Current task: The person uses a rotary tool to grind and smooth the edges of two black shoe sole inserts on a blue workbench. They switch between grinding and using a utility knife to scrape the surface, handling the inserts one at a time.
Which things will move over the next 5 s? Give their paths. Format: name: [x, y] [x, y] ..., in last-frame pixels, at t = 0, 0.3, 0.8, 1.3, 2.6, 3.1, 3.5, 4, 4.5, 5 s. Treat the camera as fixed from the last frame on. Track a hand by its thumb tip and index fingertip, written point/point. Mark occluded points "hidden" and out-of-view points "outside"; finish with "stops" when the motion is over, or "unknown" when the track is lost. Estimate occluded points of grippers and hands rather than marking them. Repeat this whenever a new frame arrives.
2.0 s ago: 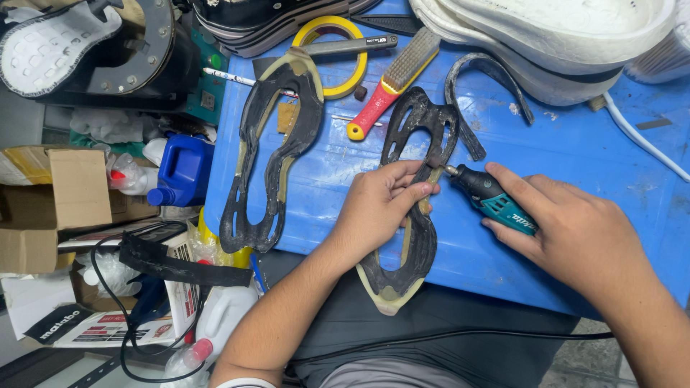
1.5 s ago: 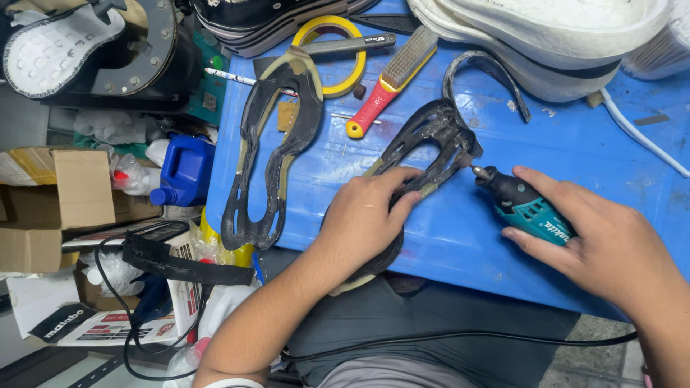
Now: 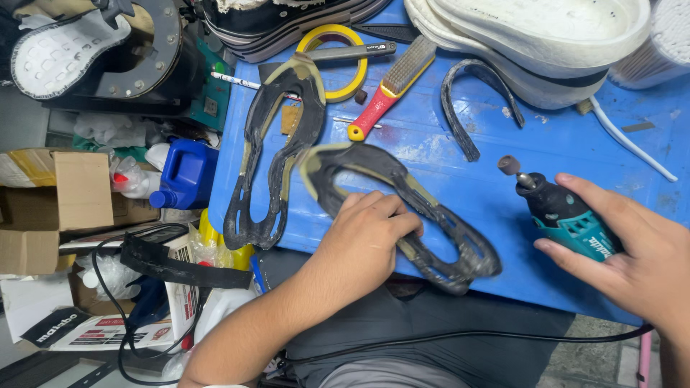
teal Makita rotary tool: [568, 221] [526, 223] [514, 229] [520, 216] [508, 223] [505, 226] [507, 238] [502, 239] [503, 248] [500, 244]
black shoe sole insert: [399, 216] [406, 194] [407, 192] [411, 196] [416, 204] [414, 203] stops
left hand: [396, 236]/[415, 233] [395, 225]/[410, 222] [396, 168]/[387, 131] [411, 149]/[436, 135] [423, 161]/[449, 150] stops
right hand: [541, 248]/[564, 175] [517, 252]/[518, 187] [509, 258]/[496, 193] [517, 242]/[511, 183] [513, 247]/[489, 188] [512, 251]/[486, 194] [519, 261]/[484, 204] [520, 265]/[479, 208] [521, 273]/[478, 217] [518, 271]/[479, 215]

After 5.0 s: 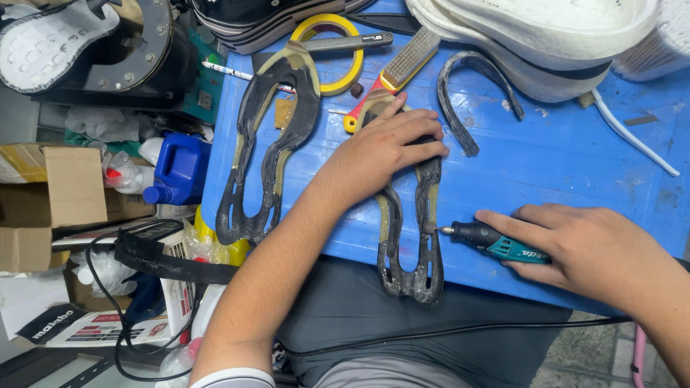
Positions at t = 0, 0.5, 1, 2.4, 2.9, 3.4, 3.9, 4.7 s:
teal Makita rotary tool: [497, 242] [497, 242] [499, 243] [499, 250] [495, 259] [496, 221] [496, 229] [497, 221]
right hand: [515, 269]/[476, 213] [514, 268]/[477, 212] [517, 270]/[479, 214] [517, 274]/[477, 217] [516, 282]/[472, 227] [511, 250]/[480, 191] [511, 255]/[477, 198] [507, 249]/[480, 191]

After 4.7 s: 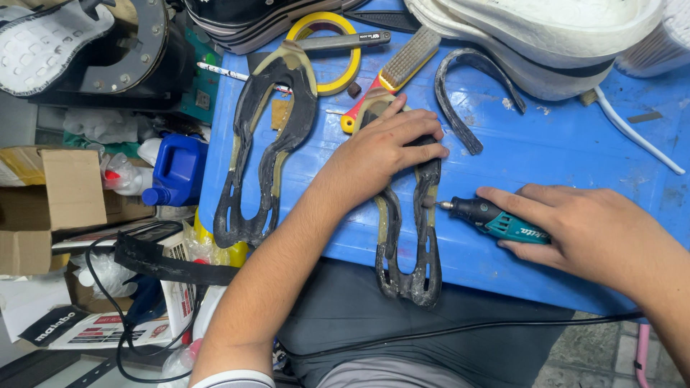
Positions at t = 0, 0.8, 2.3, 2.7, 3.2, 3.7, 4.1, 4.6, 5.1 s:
teal Makita rotary tool: [496, 220] [495, 235] [522, 229] [518, 230] [519, 218] [515, 224] [512, 235] [520, 241] [519, 251]
left hand: [419, 164]/[444, 153] [418, 164]/[443, 155] [424, 197]/[416, 187] [416, 210]/[409, 187] [437, 241]/[435, 184] [425, 243]/[435, 185] [419, 237]/[435, 185] [418, 226]/[430, 180] [388, 255]/[362, 269]
right hand: [506, 248]/[478, 190] [510, 261]/[473, 202] [522, 264]/[500, 201] [515, 266]/[492, 201] [522, 250]/[497, 186] [525, 254]/[494, 192] [528, 264]/[491, 203] [529, 272]/[495, 210] [524, 281]/[494, 216]

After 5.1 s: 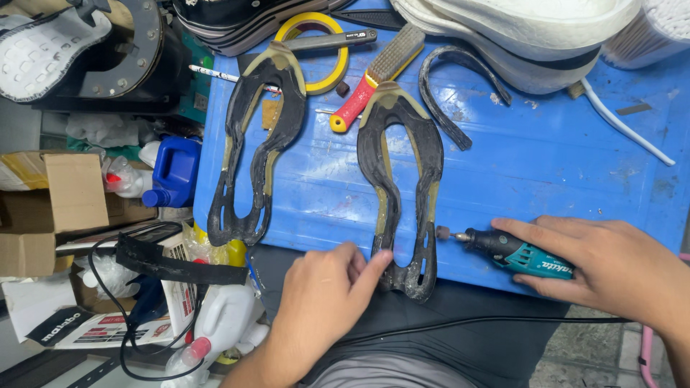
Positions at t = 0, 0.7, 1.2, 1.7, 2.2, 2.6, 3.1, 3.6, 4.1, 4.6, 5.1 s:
teal Makita rotary tool: [516, 253] [529, 249] [529, 247] [548, 246] [604, 235] [549, 220] [529, 230] [535, 235] [532, 229] [519, 218] [525, 221]
black shoe sole insert: [402, 192] [424, 185] [434, 178] [440, 177] [452, 163] [410, 202] [406, 209] [398, 215] [397, 218] [400, 224] [391, 224]
U-shaped black rubber strip: [455, 73] [455, 73] [455, 73] [455, 73] [455, 73] [455, 73] [440, 79] [426, 84] [389, 85] [380, 92] [361, 40]
left hand: [384, 257]/[358, 271] [424, 280]/[415, 239] [429, 244]/[424, 212] [414, 177]/[436, 161] [440, 188]/[437, 161] [437, 215]/[400, 214] [454, 151]/[472, 109] [441, 143]/[439, 130] [435, 135]/[431, 122] [437, 146]/[424, 114] [400, 86]/[412, 72]
right hand: [520, 284]/[491, 219] [522, 280]/[502, 209] [523, 278]/[503, 206] [534, 276]/[525, 206] [580, 267]/[590, 188] [536, 254]/[540, 185] [519, 261]/[513, 196] [526, 269]/[516, 203] [526, 262]/[512, 197] [511, 250]/[493, 181] [516, 255]/[502, 186]

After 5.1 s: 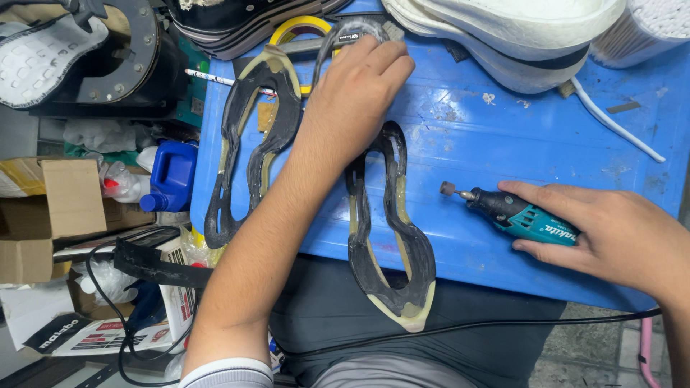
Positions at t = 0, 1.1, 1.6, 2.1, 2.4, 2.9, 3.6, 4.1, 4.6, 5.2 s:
teal Makita rotary tool: [520, 217] [513, 224] [495, 219] [491, 213] [490, 219] [490, 223] [491, 208] [489, 212] [489, 211] [491, 221]
black shoe sole insert: [386, 223] [397, 231] stops
left hand: [390, 84]/[402, 70] [412, 180]/[410, 167] [415, 180]/[422, 176] [416, 178]/[421, 175] [416, 180]/[423, 178] [418, 183]/[424, 178] stops
right hand: [512, 250]/[496, 182] [515, 258]/[483, 190] [507, 250]/[470, 186] [514, 247]/[469, 184] [515, 249]/[466, 190] [515, 250]/[464, 192] [511, 240]/[469, 179] [513, 245]/[467, 183] [512, 245]/[468, 183] [518, 250]/[467, 190]

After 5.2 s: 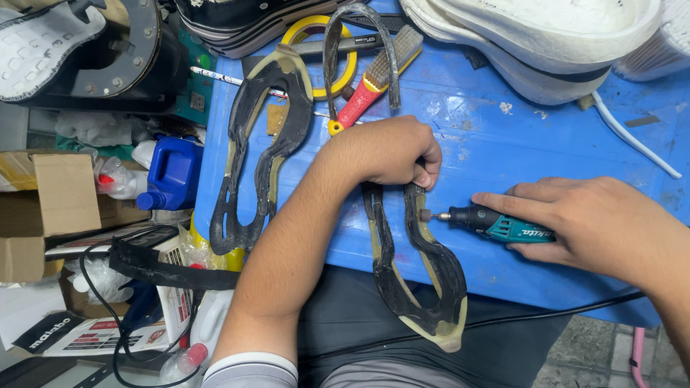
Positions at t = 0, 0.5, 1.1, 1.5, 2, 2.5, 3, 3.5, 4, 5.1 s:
teal Makita rotary tool: [496, 225] [494, 226] [500, 222] [502, 222] [503, 223] [503, 221] [500, 220] [499, 223] [504, 224] [518, 226]
black shoe sole insert: [404, 236] [404, 235] [408, 230] [411, 227] [410, 223] [409, 223] [408, 222] [407, 223] [409, 223] [426, 206]
left hand: [426, 186]/[428, 185] [427, 187]/[431, 184] [435, 180]/[434, 180] [437, 178]/[443, 172] [427, 189]/[442, 173] [429, 187]/[445, 174] [429, 186]/[445, 175] [428, 186]/[443, 175] [432, 193]/[441, 174] [436, 195]/[441, 168]
right hand: [522, 255]/[472, 194] [521, 254]/[472, 195] [523, 256]/[477, 191] [528, 253]/[481, 190] [530, 253]/[483, 192] [530, 251]/[483, 191] [526, 252]/[480, 190] [526, 254]/[479, 191] [531, 257]/[483, 194] [540, 255]/[494, 194]

